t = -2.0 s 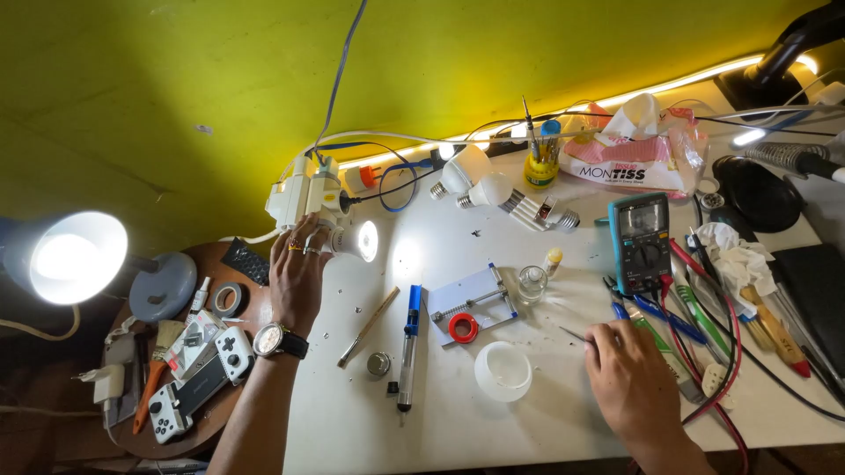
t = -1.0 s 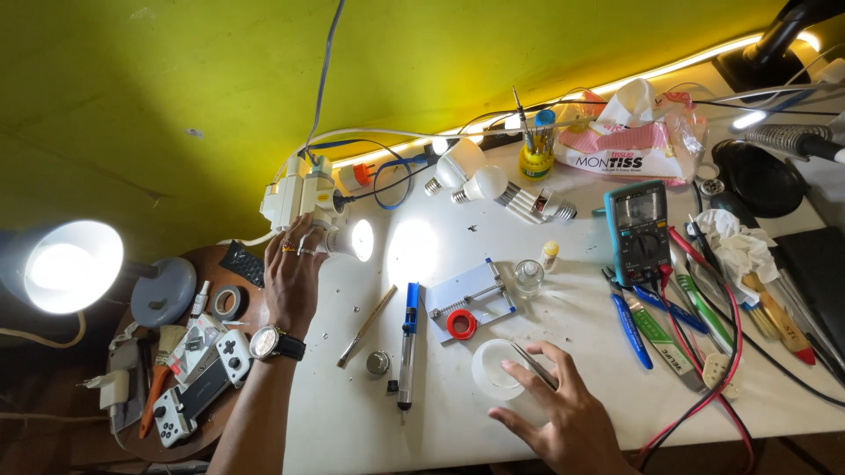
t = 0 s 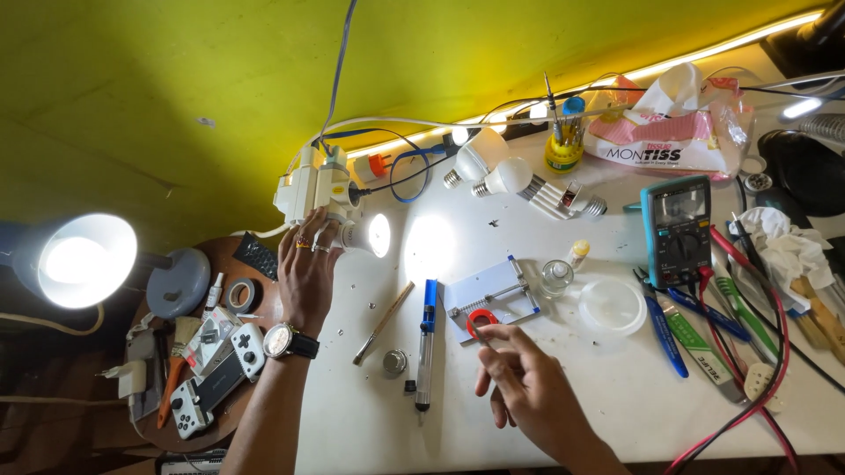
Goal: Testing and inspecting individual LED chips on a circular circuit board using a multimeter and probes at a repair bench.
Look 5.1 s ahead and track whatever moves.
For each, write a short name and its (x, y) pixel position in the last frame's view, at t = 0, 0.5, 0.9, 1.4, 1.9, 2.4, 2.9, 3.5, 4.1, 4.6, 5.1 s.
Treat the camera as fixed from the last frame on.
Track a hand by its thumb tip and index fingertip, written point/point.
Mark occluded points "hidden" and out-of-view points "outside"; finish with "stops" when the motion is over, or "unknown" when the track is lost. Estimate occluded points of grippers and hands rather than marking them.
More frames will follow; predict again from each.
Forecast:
metal tweezers: (494, 351) (399, 279) (396, 277) stops
right hand: (483, 354)/(473, 341) (398, 290)/(397, 290) (393, 283)/(393, 279) (386, 277)/(389, 279) stops

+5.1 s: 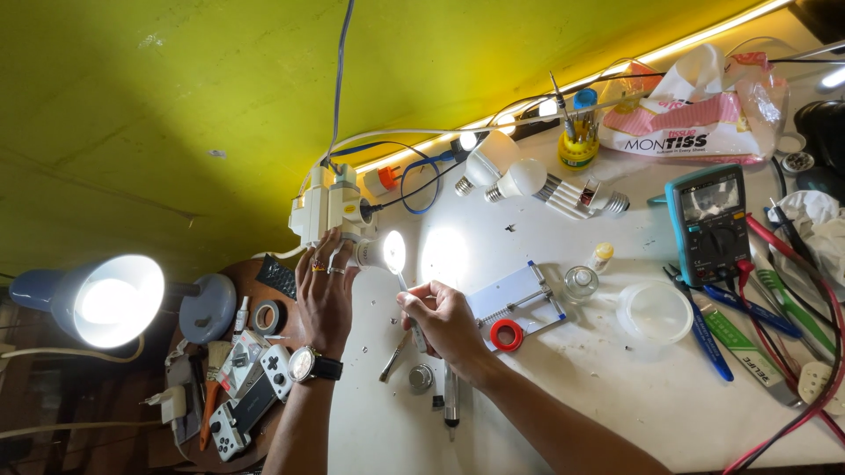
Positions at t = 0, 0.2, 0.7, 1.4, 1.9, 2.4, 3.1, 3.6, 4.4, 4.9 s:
open LED bulb in a white plug-in socket adapter: (375, 252) (376, 253) (375, 251) (376, 253) (376, 252) (378, 318) (373, 348) (374, 330) (372, 277) (368, 263)
metal tweezers: (407, 294) (410, 295) (422, 296) (435, 254) (448, 239) (473, 232) stops
left hand: (358, 265)/(350, 246) (358, 264)/(350, 247) (358, 263)/(350, 246) (359, 262)/(351, 244) (363, 266)/(353, 246) (378, 326)/(350, 308) (355, 350)/(333, 326) (359, 334)/(333, 317) (356, 290)/(346, 271) (354, 278)/(345, 259)
right hand: (402, 294)/(403, 298) (410, 301)/(409, 305) (424, 299)/(426, 299) (446, 262)/(441, 249) (459, 252)/(459, 237) (480, 241)/(476, 228) (477, 250)/(476, 236) (476, 249)/(475, 234) (477, 241)/(478, 231) (477, 240)/(476, 230)

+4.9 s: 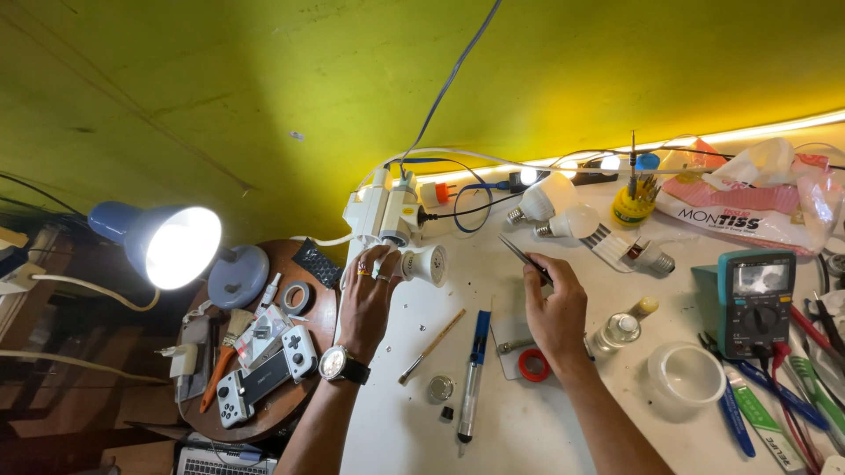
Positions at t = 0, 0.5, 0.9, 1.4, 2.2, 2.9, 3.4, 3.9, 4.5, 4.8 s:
metal tweezers: (526, 259) (522, 260) (486, 270) stops
left hand: (400, 275)/(399, 255) (405, 264)/(405, 245) (409, 261)/(406, 238) (410, 265)/(403, 241) stops
right hand: (529, 264)/(529, 255) (527, 267)/(525, 255) (499, 274)/(494, 269) (489, 271)/(486, 265) stops

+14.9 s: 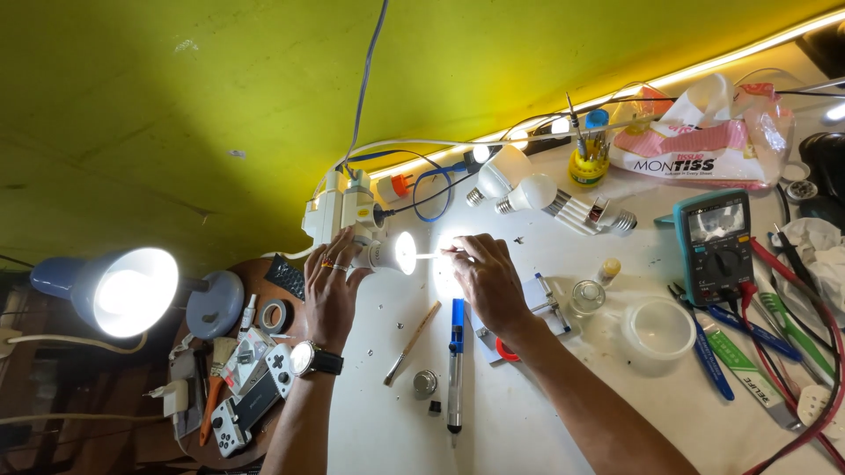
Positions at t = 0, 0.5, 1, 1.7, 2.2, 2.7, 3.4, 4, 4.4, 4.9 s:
open LED bulb in a white plug-in socket adapter: (387, 252) (388, 252) (388, 252) (387, 252) (386, 258) (386, 278) (432, 438) outside outside outside
metal tweezers: (442, 256) (443, 252) (442, 252) (443, 251) (459, 234) (475, 225) (475, 273) (761, 448) (731, 443) outside
left hand: (371, 267)/(359, 244) (371, 266)/(359, 246) (371, 267)/(359, 246) (371, 267)/(361, 247) (371, 272)/(365, 251) (374, 290)/(366, 270) (430, 409)/(373, 408) outside outside outside/(408, 458)
right hand: (452, 270)/(445, 259) (453, 264)/(446, 255) (453, 263)/(444, 253) (451, 265)/(443, 254) (473, 244)/(464, 230) (481, 230)/(476, 219) (478, 271)/(466, 263) outside/(788, 442) (827, 446)/(752, 419) outside

